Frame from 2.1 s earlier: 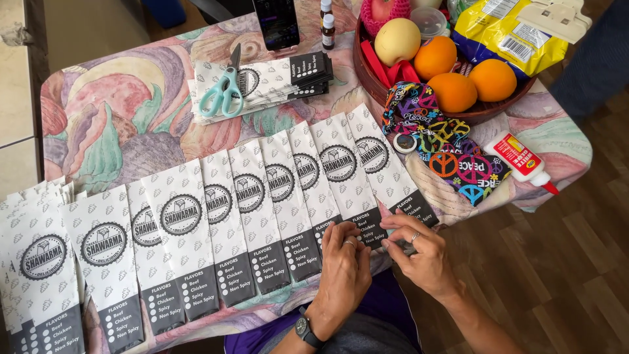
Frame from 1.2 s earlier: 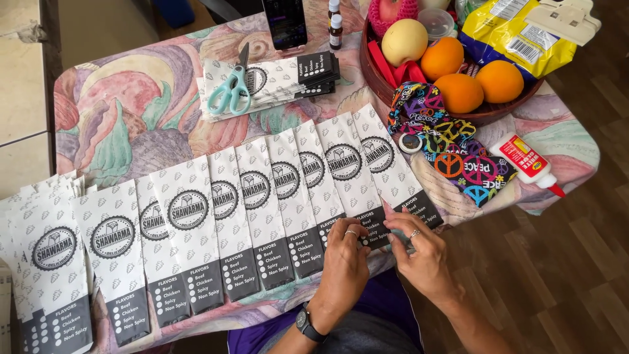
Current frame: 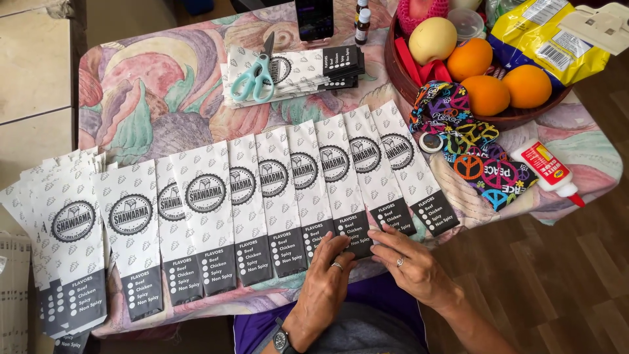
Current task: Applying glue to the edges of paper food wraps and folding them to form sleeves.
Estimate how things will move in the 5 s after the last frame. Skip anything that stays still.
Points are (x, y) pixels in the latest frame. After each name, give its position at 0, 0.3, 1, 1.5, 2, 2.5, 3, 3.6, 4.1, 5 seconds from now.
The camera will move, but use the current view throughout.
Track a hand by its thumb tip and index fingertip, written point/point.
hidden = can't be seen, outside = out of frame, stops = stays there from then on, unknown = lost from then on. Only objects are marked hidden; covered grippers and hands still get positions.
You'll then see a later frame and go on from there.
left hand: (352, 261)/(351, 254) (351, 257)/(350, 257) (341, 258)/(342, 248) (344, 249)/(345, 246) (343, 259)/(348, 252) (319, 270)/(317, 260) (319, 275)/(314, 268) (318, 263)/(311, 268) (305, 260)/(310, 255) (282, 281)/(282, 271)
right hand: (376, 256)/(371, 247) (375, 251)/(370, 247) (367, 242)/(364, 230) (369, 239)/(363, 229) (361, 249)/(352, 237) (348, 263)/(339, 248) (343, 266)/(335, 262) (335, 258)/(339, 260) (335, 254)/(330, 246) (309, 275)/(300, 262)

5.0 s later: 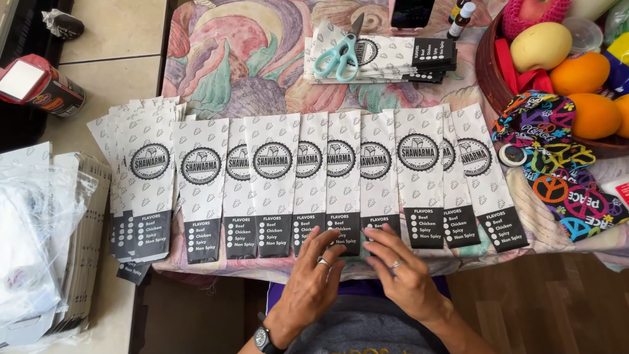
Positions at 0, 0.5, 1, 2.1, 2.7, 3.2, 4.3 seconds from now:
left hand: (341, 258)/(344, 248) (335, 262)/(335, 257) (338, 251)/(332, 256) (324, 252)/(338, 241) (298, 263)/(297, 251) (298, 266)/(302, 262) (317, 252)/(303, 245)
right hand: (368, 259)/(363, 244) (358, 260)/(356, 252) (356, 249)/(360, 253) (358, 248)/(355, 240) (321, 261)/(314, 245) (326, 263)/(323, 260) (324, 252)/(327, 250)

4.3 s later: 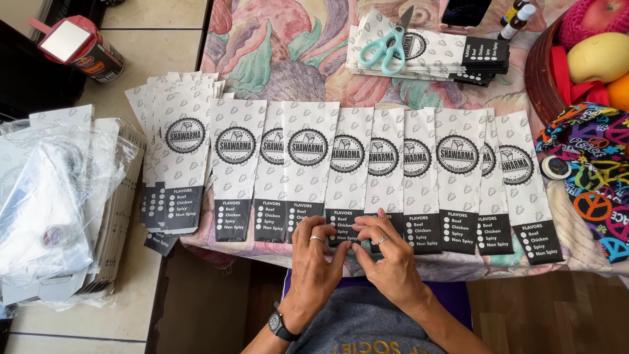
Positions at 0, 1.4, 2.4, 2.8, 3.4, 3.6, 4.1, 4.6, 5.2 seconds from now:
shawarma paper sleeve: (307, 173) (307, 173) (320, 176) (317, 173) (316, 175) stops
left hand: (348, 243)/(334, 234) (298, 251)/(299, 241) (296, 254)/(301, 245) (303, 237)/(302, 239) (297, 235)/(300, 227) (296, 235)/(300, 227) (302, 240)/(297, 230) (299, 242)/(298, 233) (311, 246)/(297, 233)
right hand: (354, 243)/(359, 241) (365, 246)/(362, 232) (324, 247)/(325, 241) (324, 237)/(325, 242) (314, 241)/(320, 233) (324, 240)/(322, 234) stops

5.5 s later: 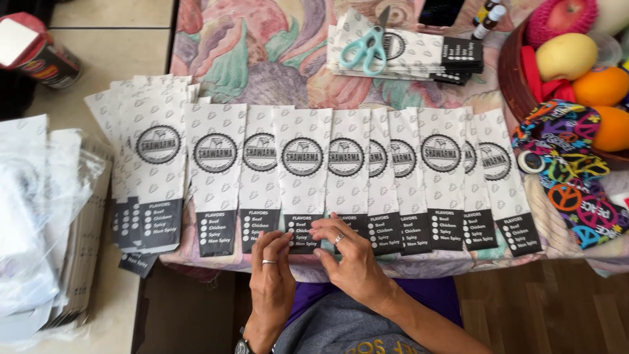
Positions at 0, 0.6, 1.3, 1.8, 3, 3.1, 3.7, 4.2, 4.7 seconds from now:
shawarma paper sleeve: (303, 181) (314, 172) stops
shawarma paper sleeve: (215, 180) (215, 180) (215, 180) (215, 180) (215, 180) (215, 180) (215, 180) (227, 178) (230, 176)
left hand: (284, 247)/(289, 238) (251, 255)/(246, 237) (252, 253)/(253, 249) (254, 240)/(246, 245) (255, 242)/(247, 237) (252, 241)/(249, 239) (202, 258)/(191, 240) (212, 259)/(213, 251) (210, 256)/(214, 255)
right hand: (315, 247)/(314, 240) (278, 259)/(268, 243) (279, 252)/(277, 244) (280, 239)/(281, 247) (283, 242)/(273, 232) (285, 240)/(274, 235) (237, 255)/(227, 234) (239, 259)/(234, 249) (239, 250)/(240, 244)

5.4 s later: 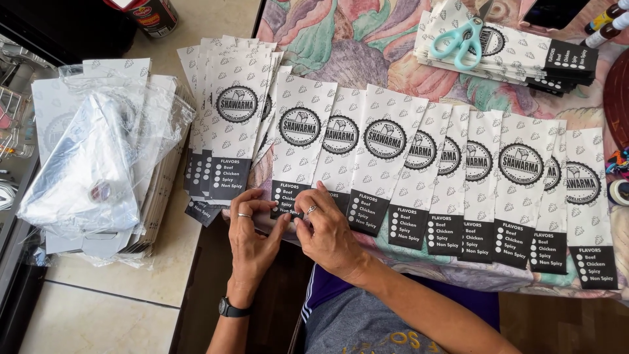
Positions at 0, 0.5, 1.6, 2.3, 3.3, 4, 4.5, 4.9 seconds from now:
left hand: (289, 213)/(269, 212) (273, 214)/(262, 206) (275, 205)/(273, 200) (292, 211)/(292, 207) (273, 207)/(273, 196) (268, 223)/(262, 227) (535, 258)/(533, 242) (517, 252)/(525, 248)
right hand: (295, 219)/(298, 217) (300, 220)/(292, 211) (288, 218)/(295, 204) (343, 237)/(355, 229) (628, 298)/outside outside (544, 258)/(554, 249) (543, 260)/(535, 254)

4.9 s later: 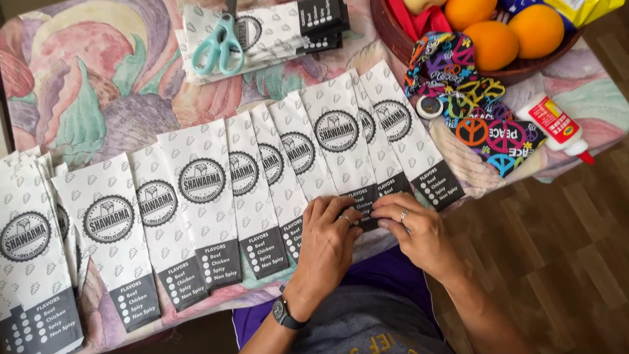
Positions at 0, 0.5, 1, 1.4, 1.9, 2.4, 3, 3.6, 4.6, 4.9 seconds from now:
shawarma paper sleeve: (410, 138) (410, 138) (410, 138) (404, 135) (406, 136) (402, 132) (405, 135) (384, 150) stops
left hand: (358, 225)/(362, 218) (360, 228)/(363, 218) (386, 221)/(388, 217) (442, 202)/(437, 198) (438, 207)/(436, 196) (433, 202)/(434, 195) (433, 217)/(438, 200) (200, 290)/(193, 269) (200, 294)/(196, 274) (210, 289)/(201, 274)
right hand: (383, 218)/(374, 217) (380, 219)/(372, 215) (461, 198)/(456, 191) (442, 190)/(447, 183) (456, 182)/(449, 178) (447, 183)/(446, 178) (456, 185)/(452, 177) (262, 290)/(243, 275) (238, 284)/(222, 278) (239, 285)/(223, 277)

